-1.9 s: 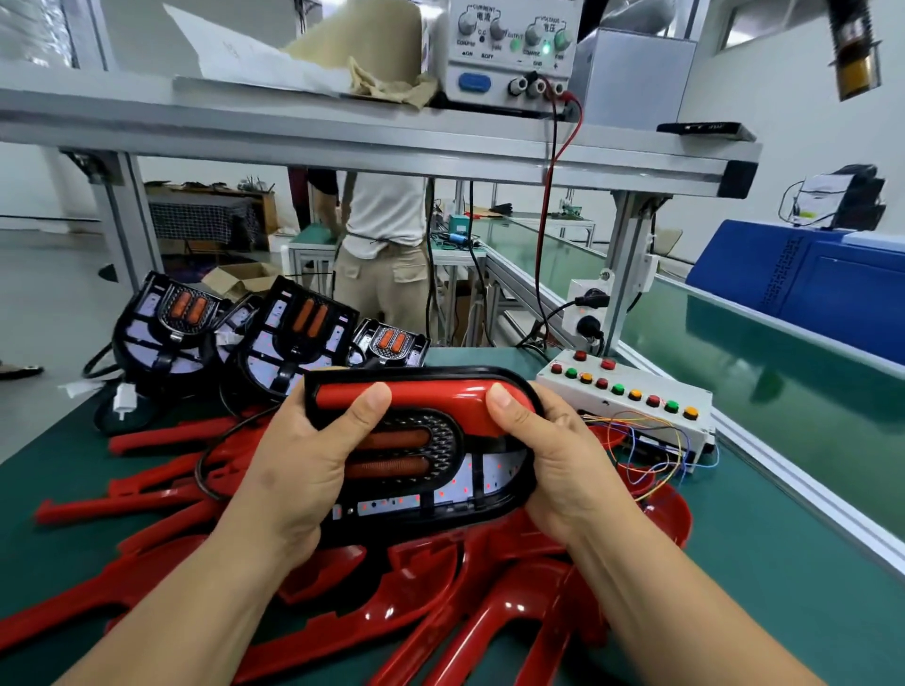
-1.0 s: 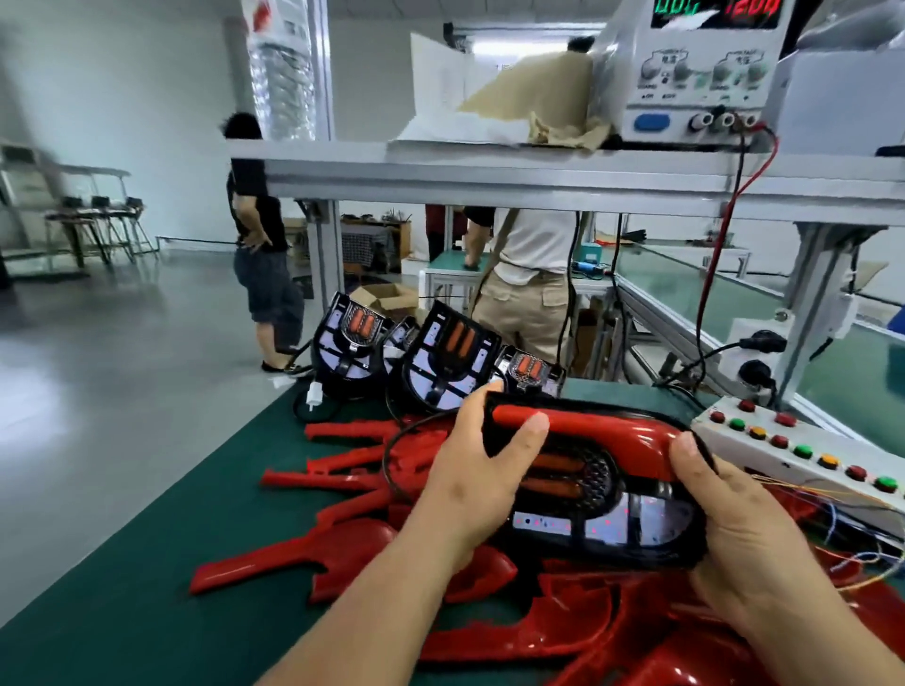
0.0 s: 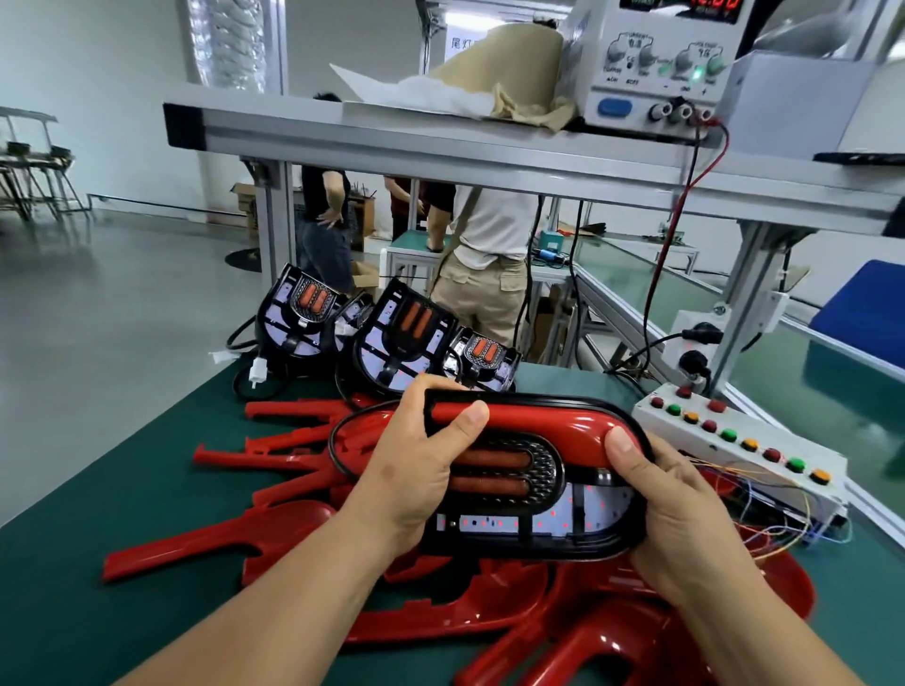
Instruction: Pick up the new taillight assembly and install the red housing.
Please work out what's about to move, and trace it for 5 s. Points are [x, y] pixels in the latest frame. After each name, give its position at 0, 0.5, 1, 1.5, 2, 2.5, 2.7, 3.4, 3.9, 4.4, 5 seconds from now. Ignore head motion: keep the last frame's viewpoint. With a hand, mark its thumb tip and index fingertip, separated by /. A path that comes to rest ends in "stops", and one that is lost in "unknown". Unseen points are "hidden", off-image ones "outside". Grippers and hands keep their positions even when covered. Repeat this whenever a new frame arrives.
black and red taillight assembly: [530, 477] [532, 470] [536, 473] [527, 476] [534, 472] [573, 428] [571, 431] [566, 430] stops
curved red housing cover: [407, 569] [407, 569] [407, 569] [407, 569] [407, 569] [407, 569] [424, 549] [456, 343] [593, 478] [603, 479] [592, 481]
black taillight cord with white plug: [337, 436] [340, 433] [342, 437] [343, 431] [343, 434] [344, 430] [341, 434] [354, 434] [365, 435] stops
left hand: [486, 408]/[476, 394] [483, 409]/[479, 371] [484, 389]/[484, 380] [480, 391]/[477, 385] [481, 376]/[487, 379] [414, 586]/[426, 541] [424, 572]/[428, 545] [471, 346]/[467, 320] [606, 523]/[616, 450] [622, 519]/[616, 457] [578, 508]/[629, 470]
right hand: [606, 437]/[580, 422] [609, 421]/[569, 424] [610, 428]/[578, 424] [603, 431]/[573, 425] [636, 413]/[580, 424] [678, 420]/[631, 407] [677, 422]/[629, 409] [677, 419]/[626, 413] [662, 415]/[613, 421] [662, 423]/[612, 431] [669, 421]/[611, 428]

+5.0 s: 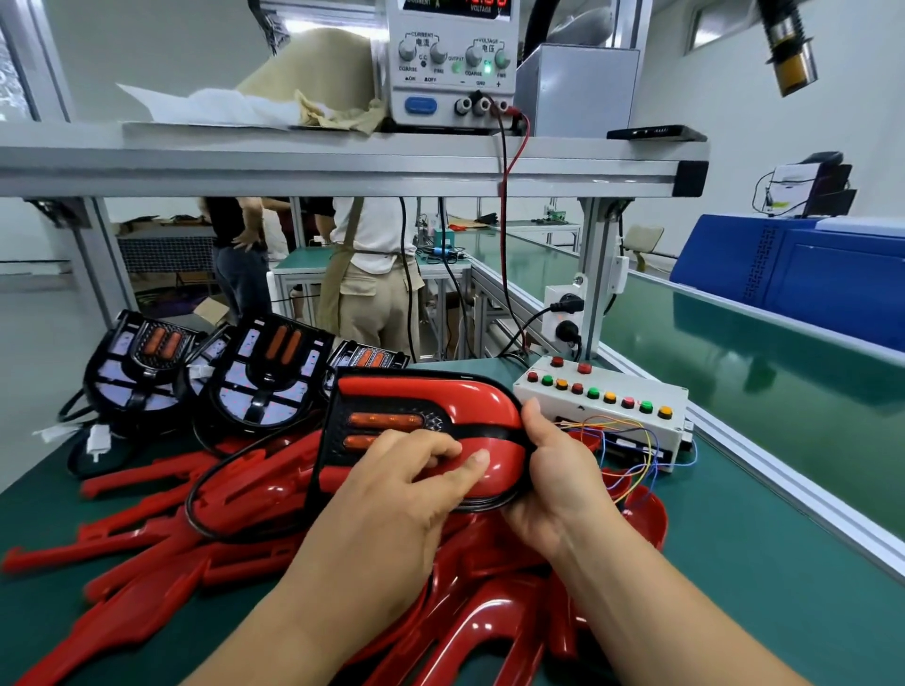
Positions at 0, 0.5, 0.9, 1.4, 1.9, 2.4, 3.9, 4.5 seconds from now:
black and red taillight assembly: [424, 431] [428, 441] [427, 439] [410, 429] [405, 427] [411, 427] [416, 456] [409, 464]
curved red housing cover: [455, 472] [439, 472] [440, 471] [415, 464] [398, 471] [401, 469] [415, 497] [407, 505]
black taillight cord with white plug: [194, 495] [193, 488] [190, 491] [185, 485] [180, 488] [179, 489] [179, 489] [171, 488]
left hand: [446, 503]/[482, 454] [430, 501]/[393, 385] [423, 493]/[431, 453] [379, 466]/[317, 354] [371, 468]/[305, 354] [373, 466]/[305, 361] [305, 397]/[336, 404] [314, 375]/[361, 402]
right hand: [522, 396]/[477, 414] [522, 395]/[482, 409] [521, 394]/[483, 406] [480, 396]/[451, 410] [459, 468]/[452, 405] [463, 458]/[455, 404] [512, 386]/[457, 409] [488, 392]/[459, 407]

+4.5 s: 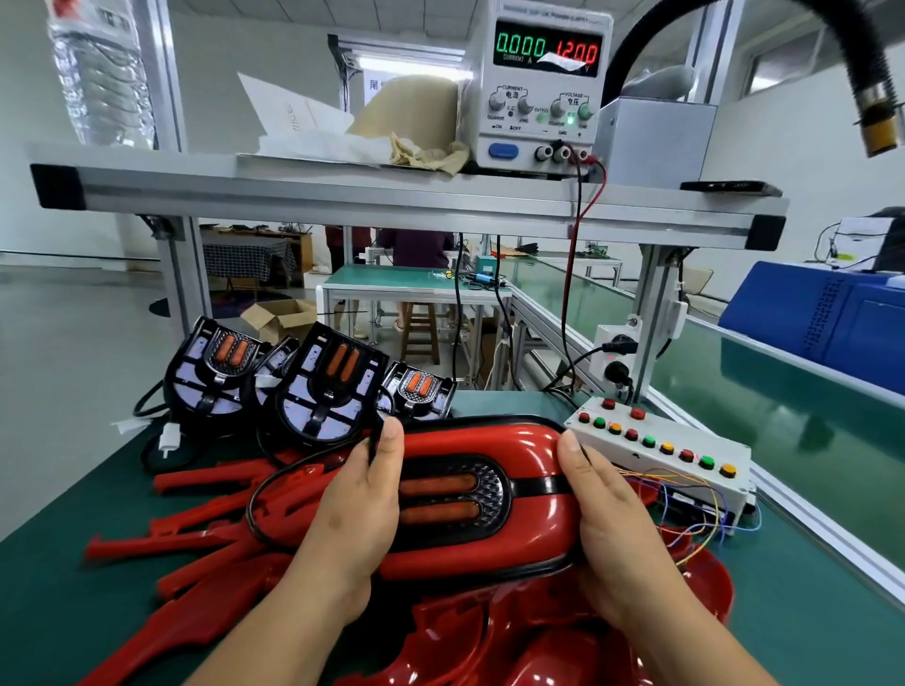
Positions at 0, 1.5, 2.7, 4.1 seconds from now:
black and red taillight assembly: [474, 499] [474, 515] [471, 515] [517, 527]
curved red housing cover: [488, 546] [485, 564] [485, 566] [535, 570]
black taillight cord with white plug: [254, 498] [255, 499] [260, 498] [276, 470]
left hand: [396, 403]/[425, 430] [441, 443]/[433, 428] [424, 433]/[438, 429] [321, 384]/[331, 376]
right hand: [559, 435]/[523, 445] [546, 455]/[523, 446] [533, 470]/[518, 453] [587, 448]/[563, 473]

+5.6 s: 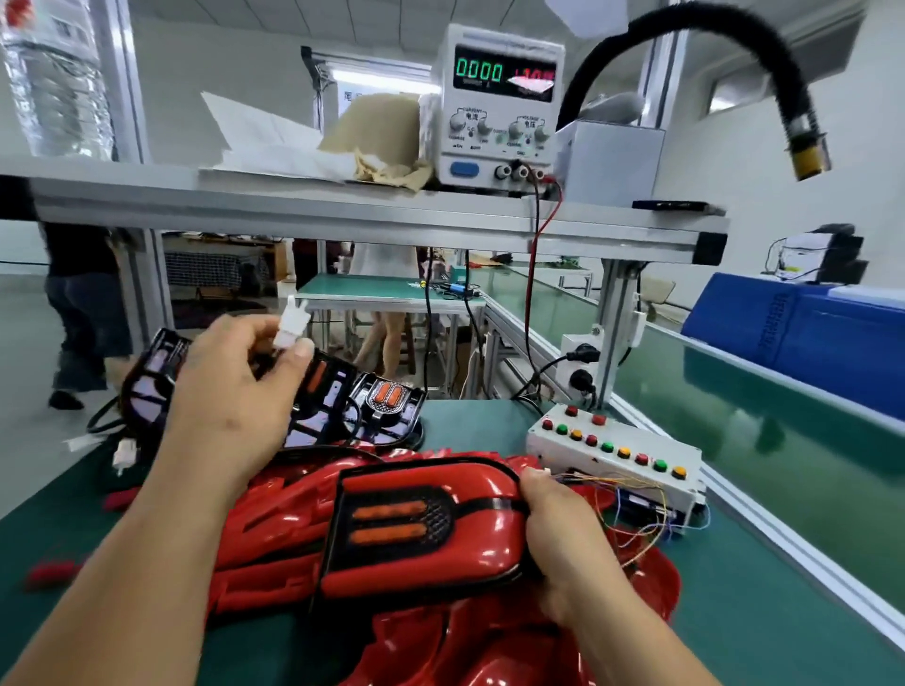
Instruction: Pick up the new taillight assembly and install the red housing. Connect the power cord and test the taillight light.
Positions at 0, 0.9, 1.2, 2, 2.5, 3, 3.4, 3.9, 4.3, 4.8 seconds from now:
black taillight cord with white plug: [293, 325] [425, 378] [453, 366] [490, 407] [493, 413] [485, 423] [470, 440] [336, 441] stops
colored test wires with white connector: [622, 516] [535, 472] [548, 452] [539, 414] [534, 421] [524, 432] [509, 450] hidden hidden hidden
left hand: [304, 337]/[293, 323] [405, 371]/[418, 355] [460, 367]/[467, 356] [494, 396]/[503, 415] [497, 400]/[512, 407] [496, 408]/[501, 415] [483, 404]/[489, 395] [338, 670]/[323, 450] [379, 587]/[322, 431] [386, 617]/[333, 442]
right hand: [514, 473]/[491, 487] [544, 465]/[559, 459] [550, 439]/[557, 440] [523, 419]/[525, 412] [514, 420]/[514, 419] [517, 429]/[517, 435] [508, 440]/[508, 447] [511, 451]/[544, 465] [504, 443]/[529, 451] [500, 445]/[531, 451]

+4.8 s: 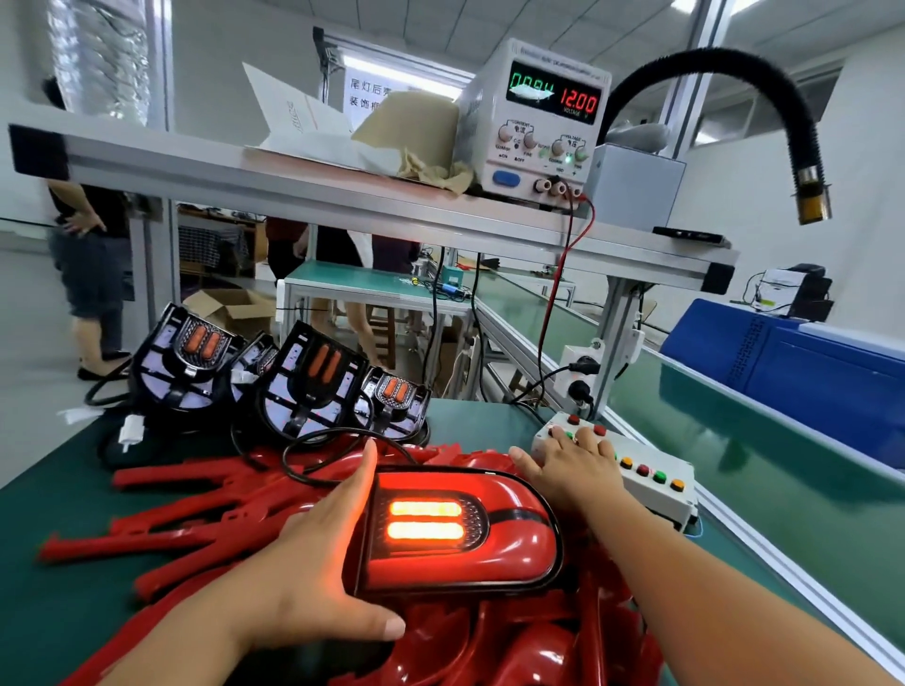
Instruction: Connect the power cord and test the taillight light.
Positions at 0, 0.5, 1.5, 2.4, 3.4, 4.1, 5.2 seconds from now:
left hand: [420, 608]/[370, 434] [408, 631]/[360, 433] [407, 627]/[361, 436] [411, 623]/[363, 434] [410, 625]/[364, 436] [413, 617]/[361, 437] [418, 613]/[361, 438]
right hand: [510, 448]/[534, 455] [510, 449]/[536, 452] [510, 430]/[537, 434] [506, 434]/[537, 444] [616, 479]/[648, 488] [594, 448]/[626, 459] [535, 451]/[573, 439]

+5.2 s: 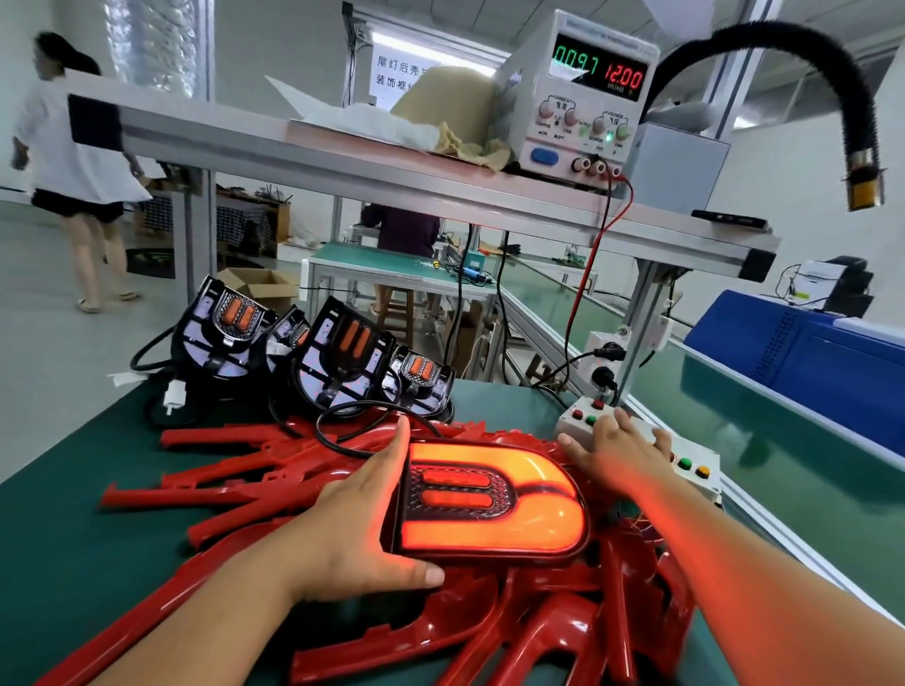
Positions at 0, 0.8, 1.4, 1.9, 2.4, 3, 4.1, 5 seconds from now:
black and red taillight assembly: [489, 499] [488, 501] [489, 501] [491, 501] [490, 500] [489, 501] [507, 473] [530, 296]
curved red housing cover: [498, 532] [498, 532] [498, 532] [499, 532] [500, 530] [499, 532] [514, 504] [512, 310]
black taillight cord with white plug: [368, 405] [368, 405] [368, 405] [368, 405] [372, 402] [470, 420] hidden [489, 412]
colored test wires with white connector: hidden hidden [532, 443] [535, 441] [534, 445] [544, 406] hidden [547, 465]
left hand: [450, 574]/[397, 408] [447, 574]/[405, 411] [450, 575]/[405, 411] [448, 573]/[404, 411] [447, 571]/[402, 409] [449, 573]/[399, 412] [419, 566]/[365, 387] [441, 391]/[446, 378]
right hand: [559, 432]/[598, 423] [552, 474]/[533, 462] [534, 451]/[526, 445] [537, 462]/[527, 441] [543, 472]/[521, 438] [535, 413]/[528, 413] [516, 406]/[502, 443] [603, 267]/[562, 303]

